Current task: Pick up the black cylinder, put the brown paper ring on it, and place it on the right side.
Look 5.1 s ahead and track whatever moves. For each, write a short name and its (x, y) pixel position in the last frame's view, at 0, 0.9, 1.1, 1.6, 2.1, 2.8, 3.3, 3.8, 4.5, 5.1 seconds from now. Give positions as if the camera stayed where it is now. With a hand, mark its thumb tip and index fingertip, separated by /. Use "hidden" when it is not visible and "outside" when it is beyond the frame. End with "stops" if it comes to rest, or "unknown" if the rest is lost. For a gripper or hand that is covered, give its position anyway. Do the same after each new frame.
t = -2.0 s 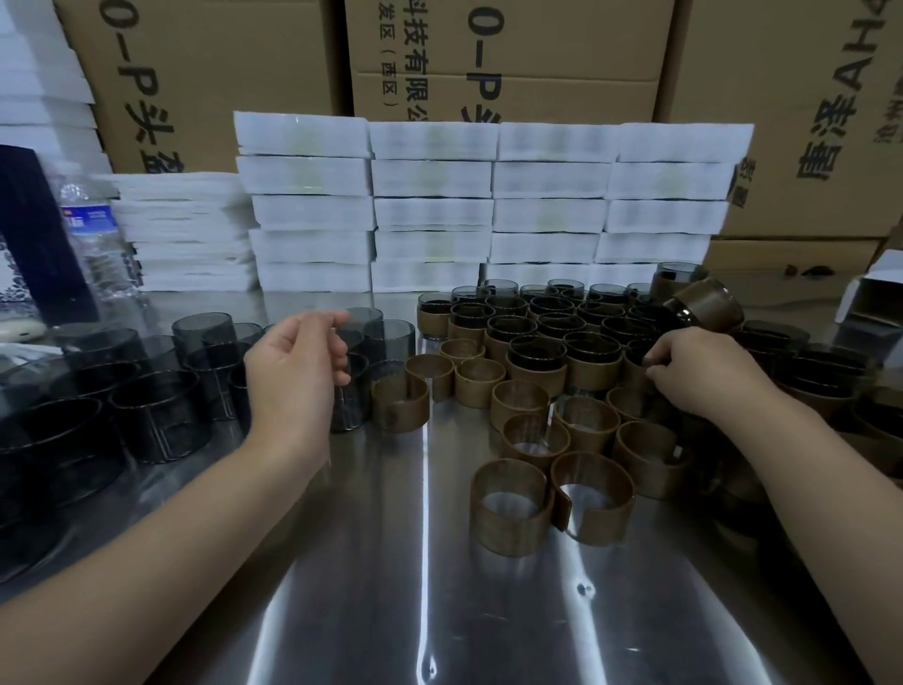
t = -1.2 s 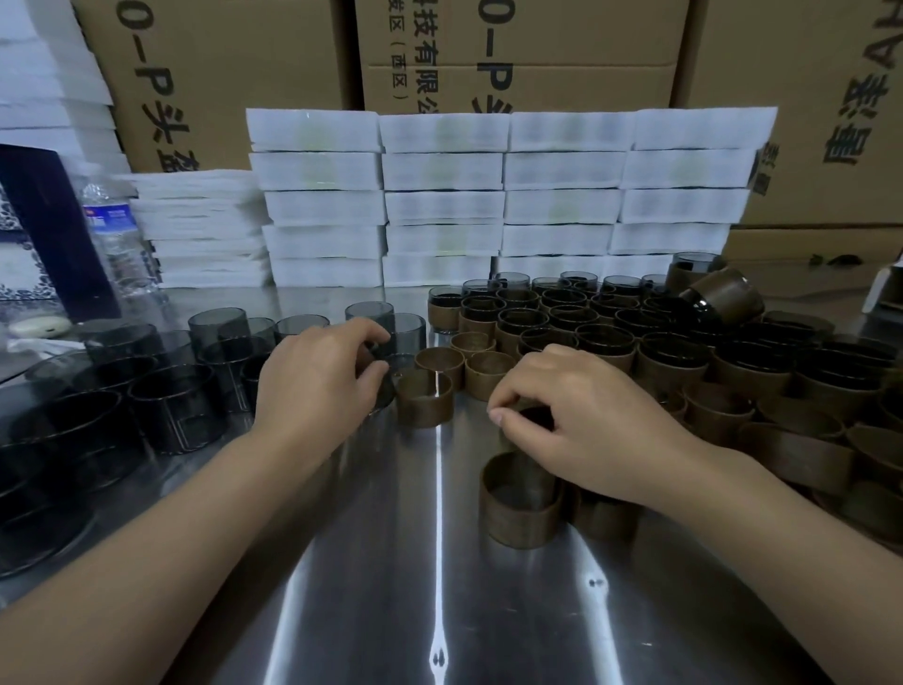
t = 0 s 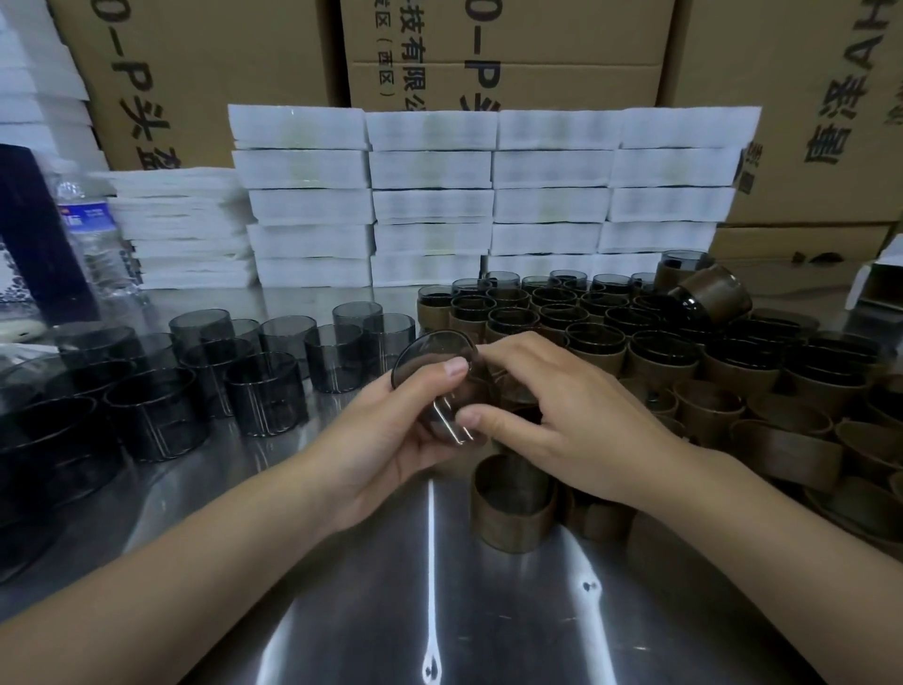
smoky black glass cylinder: (442, 384) (397, 355) (395, 353) (394, 358) (437, 386) (435, 359) (435, 365) (453, 376) (465, 372) (453, 368)
brown paper ring: (514, 503) (469, 477) (468, 439) (491, 314) (463, 357) (456, 359) (452, 366) (456, 372) (466, 377) (453, 373)
left hand: (466, 366)/(492, 367) (379, 317)/(424, 328) (373, 328)/(423, 325) (396, 333)/(405, 324) (448, 345)/(465, 337) (464, 409)/(451, 319) (459, 410)/(460, 329) (447, 376)/(463, 340) (425, 328)/(497, 353) (397, 311)/(484, 338)
right hand: (469, 411)/(456, 341) (468, 441)/(461, 448) (468, 456)/(450, 400) (491, 354)/(512, 288) (467, 399)/(473, 332) (477, 374)/(477, 309) (481, 366)/(478, 327) (477, 345)/(463, 352) (507, 317)/(485, 362) (506, 323)/(457, 331)

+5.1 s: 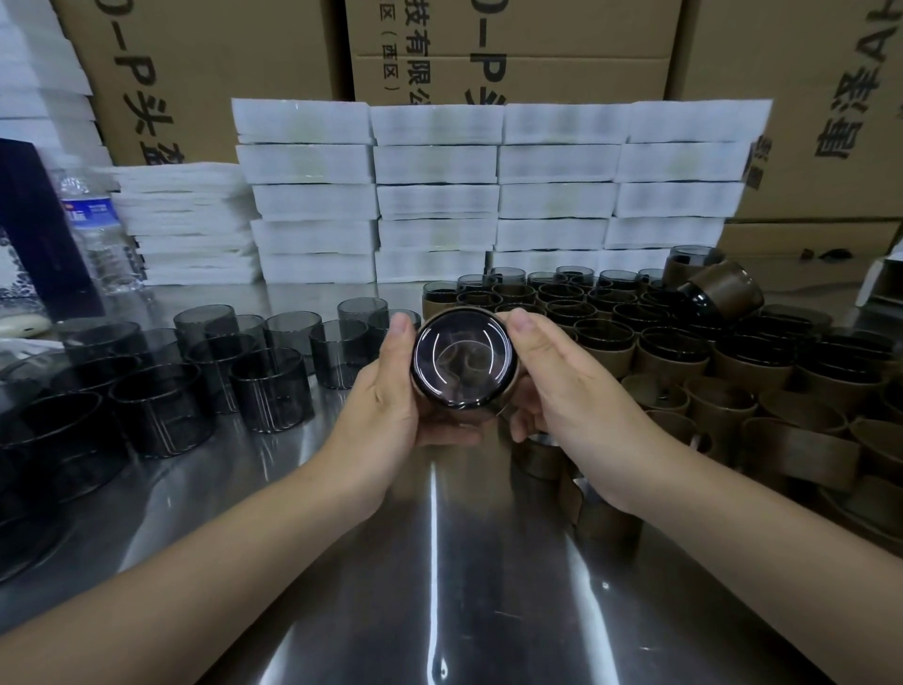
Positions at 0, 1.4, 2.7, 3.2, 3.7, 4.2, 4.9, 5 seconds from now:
smoky black glass cylinder: (464, 363) (639, 291) (632, 275) stops
smoky black glass cylinder: (344, 353) hidden (368, 366) (363, 328) (415, 338) (410, 355) (401, 352) (403, 350)
brown paper ring: (464, 369) (638, 299) (631, 285) stops
brown paper ring: (655, 395) (655, 395) hidden hidden hidden (645, 398) (549, 411) (549, 411)
left hand: (406, 305)/(494, 333) (383, 362)/(359, 320) (394, 379)/(368, 363) (384, 317)/(346, 286) (420, 333)/(427, 319) (405, 321)/(439, 334) (390, 312)/(430, 328) (388, 308)/(428, 325)
right hand: (517, 317)/(466, 326) (644, 321)/(640, 258) (493, 392)/(466, 375) (490, 396)/(465, 352) (498, 367)/(493, 319) (621, 372)/(644, 387) (548, 410)/(525, 411) (551, 420)/(522, 411)

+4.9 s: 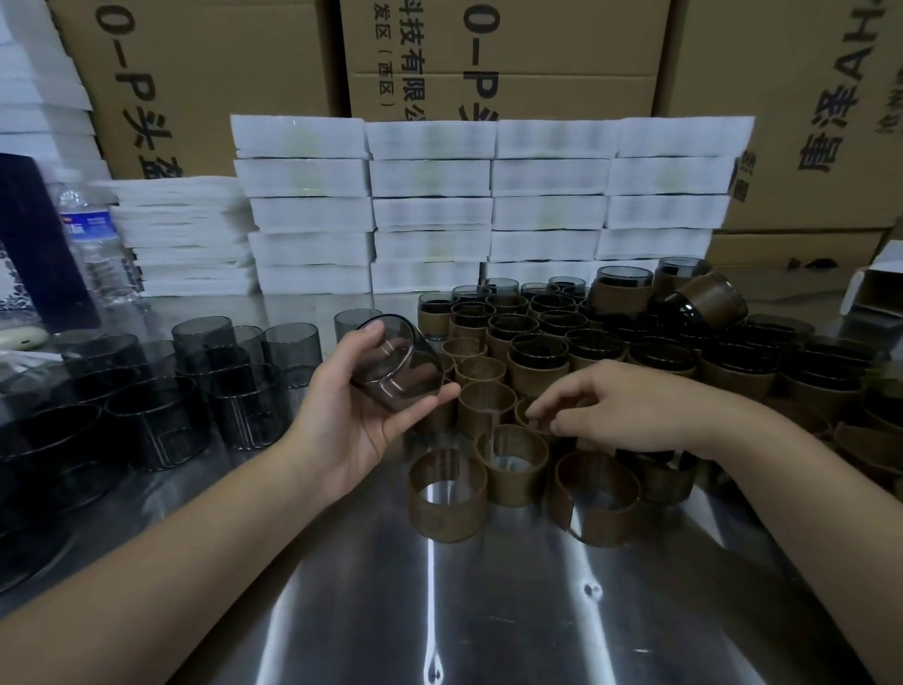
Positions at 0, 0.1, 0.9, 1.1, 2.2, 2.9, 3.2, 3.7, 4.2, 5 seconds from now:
smoky black glass cylinder: (397, 363) (398, 361) (431, 376) (439, 385) (452, 380) (462, 384) (475, 392) stops
brown paper ring: (540, 419) (540, 420) (507, 348) (504, 362) (464, 368) (466, 383) (477, 389) stops
left hand: (386, 324)/(425, 339) (383, 321)/(423, 336) (414, 337)/(457, 345) (442, 356)/(474, 352) (460, 396)/(469, 347) (469, 430)/(473, 346) (481, 420)/(478, 355) (459, 358)/(492, 371) (447, 338)/(496, 372) (437, 350)/(478, 343)
right hand: (540, 419)/(518, 420) (543, 429)/(514, 420) (495, 365)/(511, 366) (475, 398)/(498, 337) (474, 375)/(474, 324) (499, 369)/(490, 342) (505, 346)/(477, 360) (501, 333)/(471, 353) (500, 340)/(466, 369) (500, 335)/(484, 386)

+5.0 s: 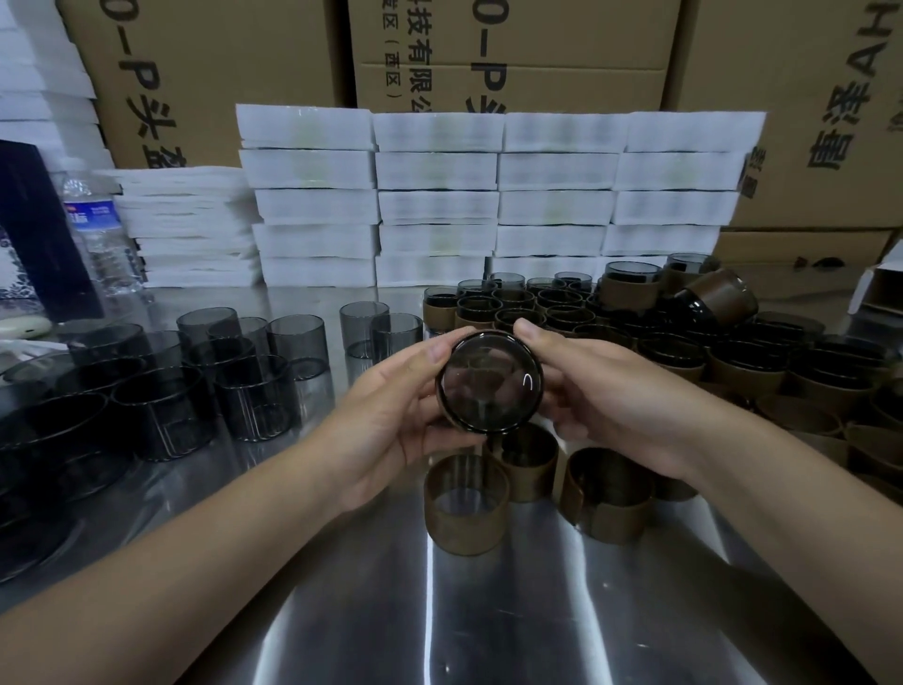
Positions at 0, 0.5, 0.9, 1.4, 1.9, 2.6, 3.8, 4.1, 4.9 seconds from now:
smoky black glass cylinder: (490, 381) (635, 299) (666, 309) (658, 298) hidden hidden (673, 302) stops
smoky black glass cylinder: (397, 338) (397, 338) (397, 338) (397, 338) (393, 351) (400, 350) (414, 340) (498, 347) (537, 360)
brown paper ring: (490, 381) (632, 302) (663, 318) (655, 311) hidden hidden (669, 312) stops
left hand: (449, 342)/(489, 337) (398, 371)/(421, 327) (374, 381)/(393, 325) (367, 373)/(389, 313) (417, 378)/(385, 321) (410, 366)/(388, 333) (415, 303)/(380, 346) (468, 276)/(486, 297) (549, 337)/(561, 340)
right hand: (513, 328)/(496, 380) (621, 296)/(640, 273) (664, 322)/(665, 288) (640, 303)/(631, 275) (602, 305)/(596, 279) (593, 313)/(593, 268) (571, 329)/(568, 288) (504, 407)/(504, 292) (531, 366)/(549, 326)

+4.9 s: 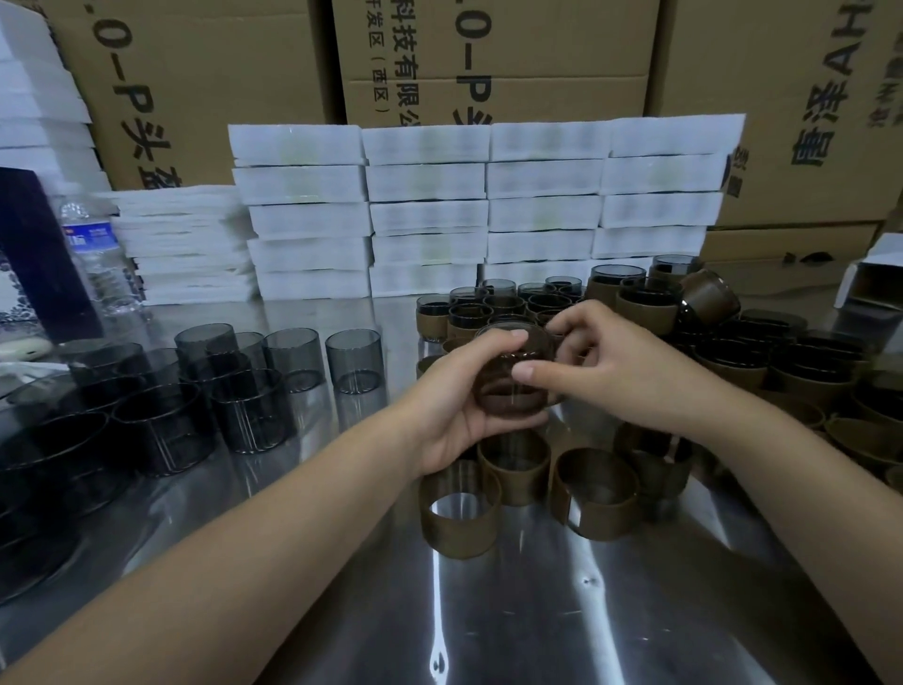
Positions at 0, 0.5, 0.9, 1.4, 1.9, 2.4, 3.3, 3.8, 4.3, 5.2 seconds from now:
smoky black glass cylinder: (511, 367) (492, 352) (475, 347) (490, 354) (513, 365) (499, 338) (492, 338) (502, 332) (518, 338) (522, 343)
brown paper ring: (594, 493) (593, 499) (556, 388) (542, 331) (530, 359) (504, 331) (510, 337) (505, 329) (520, 335) (523, 342)
left hand: (532, 343)/(546, 345) (503, 326)/(510, 325) (482, 323)/(492, 323) (479, 306)/(509, 323) (528, 350)/(525, 324) (489, 324)/(485, 318) (512, 344)/(496, 308) (493, 320)/(504, 310) (499, 291)/(530, 309) (476, 282)/(540, 310)
right hand: (514, 372)/(534, 331) (578, 474)/(560, 446) (550, 366)/(544, 347) (544, 307)/(539, 287) (527, 324)/(523, 291) (512, 335)/(510, 296) (534, 329)/(521, 309) (537, 306)/(518, 318) (550, 283)/(509, 319) (558, 292)/(525, 322)

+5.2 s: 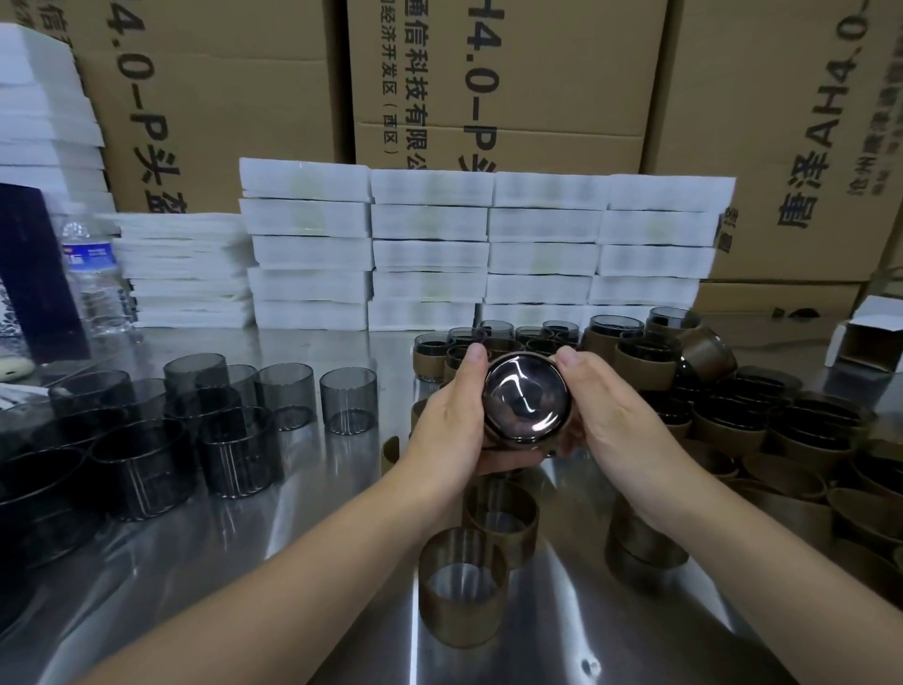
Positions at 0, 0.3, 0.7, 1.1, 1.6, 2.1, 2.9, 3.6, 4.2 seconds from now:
smoky black glass cylinder: (525, 400) (524, 401) (523, 401) (521, 398) (602, 355) (575, 345) (551, 341) stops
smoky black glass cylinder: (348, 401) (348, 401) (348, 401) (348, 401) (348, 396) (347, 391) (370, 390) (411, 359) (433, 369)
brown paper ring: (526, 400) (526, 401) (523, 401) (520, 397) (598, 361) (571, 352) (547, 332) stops
brown paper ring: (463, 586) (463, 586) (463, 586) (463, 586) (463, 586) (463, 586) (463, 586) (455, 578) (499, 439)
left hand: (480, 333)/(543, 366) (478, 341)/(532, 370) (480, 344)/(535, 371) (483, 343)/(525, 354) (390, 397)/(358, 328) (357, 431)/(364, 373) (394, 382)/(372, 380) (392, 309)/(408, 336) (445, 348)/(451, 349)
right hand: (563, 351)/(527, 375) (556, 348)/(522, 376) (550, 355)/(509, 371) (550, 354)/(517, 391) (606, 370)/(599, 343) (586, 386)/(592, 334) (534, 434)/(487, 424) (420, 640)/(454, 617) (477, 465)/(494, 446)

